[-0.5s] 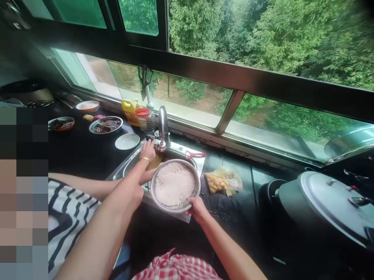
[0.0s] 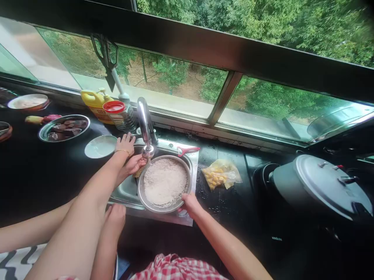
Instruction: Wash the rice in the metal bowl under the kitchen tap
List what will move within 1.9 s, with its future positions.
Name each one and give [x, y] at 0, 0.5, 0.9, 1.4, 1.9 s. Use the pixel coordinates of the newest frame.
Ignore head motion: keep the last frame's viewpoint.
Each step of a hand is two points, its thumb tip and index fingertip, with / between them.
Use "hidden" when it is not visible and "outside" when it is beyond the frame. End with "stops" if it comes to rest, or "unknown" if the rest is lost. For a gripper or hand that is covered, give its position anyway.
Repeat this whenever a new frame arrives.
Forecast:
metal bowl of rice: [165, 184] [156, 183] [152, 192] [159, 183] [165, 180]
left hand: [133, 145]/[135, 138] [140, 149]/[144, 152] [145, 161]/[147, 163] [139, 177]/[143, 172] [147, 195]/[147, 181]
right hand: [180, 199]/[180, 192] [169, 198]/[170, 191] [167, 206]/[167, 198] [172, 198]/[172, 189] [174, 195]/[177, 186]

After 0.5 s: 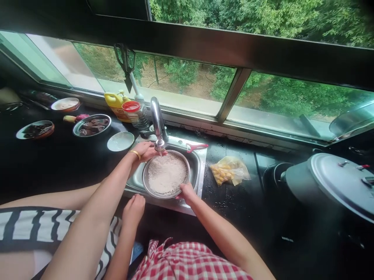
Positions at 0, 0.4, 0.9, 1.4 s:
metal bowl of rice: [167, 174] [163, 182] [169, 174] [175, 172]
left hand: [153, 143]/[157, 146] [158, 153]/[159, 155] [152, 166]/[155, 162] [159, 183]/[158, 172]
right hand: [178, 188]/[179, 182] [176, 195]/[176, 188] [180, 188]/[181, 181] [182, 186]/[185, 178]

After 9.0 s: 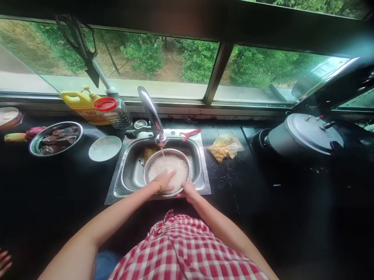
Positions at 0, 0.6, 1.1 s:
metal bowl of rice: [167, 171] [170, 169] [174, 168]
left hand: [173, 188]/[175, 171] [174, 172]/[171, 163] [182, 182]/[186, 176]

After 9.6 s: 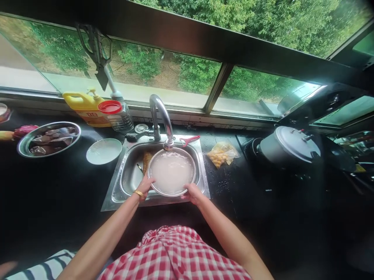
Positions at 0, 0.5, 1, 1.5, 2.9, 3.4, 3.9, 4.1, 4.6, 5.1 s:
metal bowl of rice: [172, 172] [178, 174] [182, 178] [186, 181] [196, 188] [197, 188] [197, 185] stops
left hand: [156, 181]/[155, 169] [145, 149]/[138, 145] [152, 147]/[145, 140] [171, 189]/[171, 177] [179, 200]/[180, 185] [180, 200]/[180, 185] [180, 198]/[180, 184] stops

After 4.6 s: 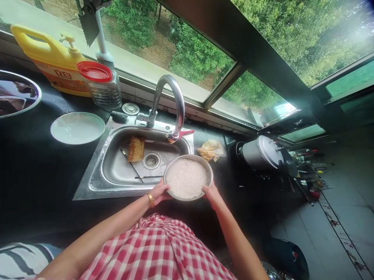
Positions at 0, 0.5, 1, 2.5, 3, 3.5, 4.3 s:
metal bowl of rice: [188, 177] [188, 178] [188, 177] [187, 178] [185, 178] [168, 165] [163, 171]
left hand: [171, 189]/[170, 176] [171, 189]/[171, 176] [171, 189]/[171, 176] [169, 191]/[169, 178] [167, 189]/[169, 176] [142, 133]/[142, 139] [143, 165]/[144, 155]
right hand: [203, 188]/[205, 176] [203, 188]/[204, 176] [203, 187]/[204, 176] [202, 187]/[203, 177] [200, 188]/[201, 179] [177, 183]/[178, 182] [171, 188]/[173, 185]

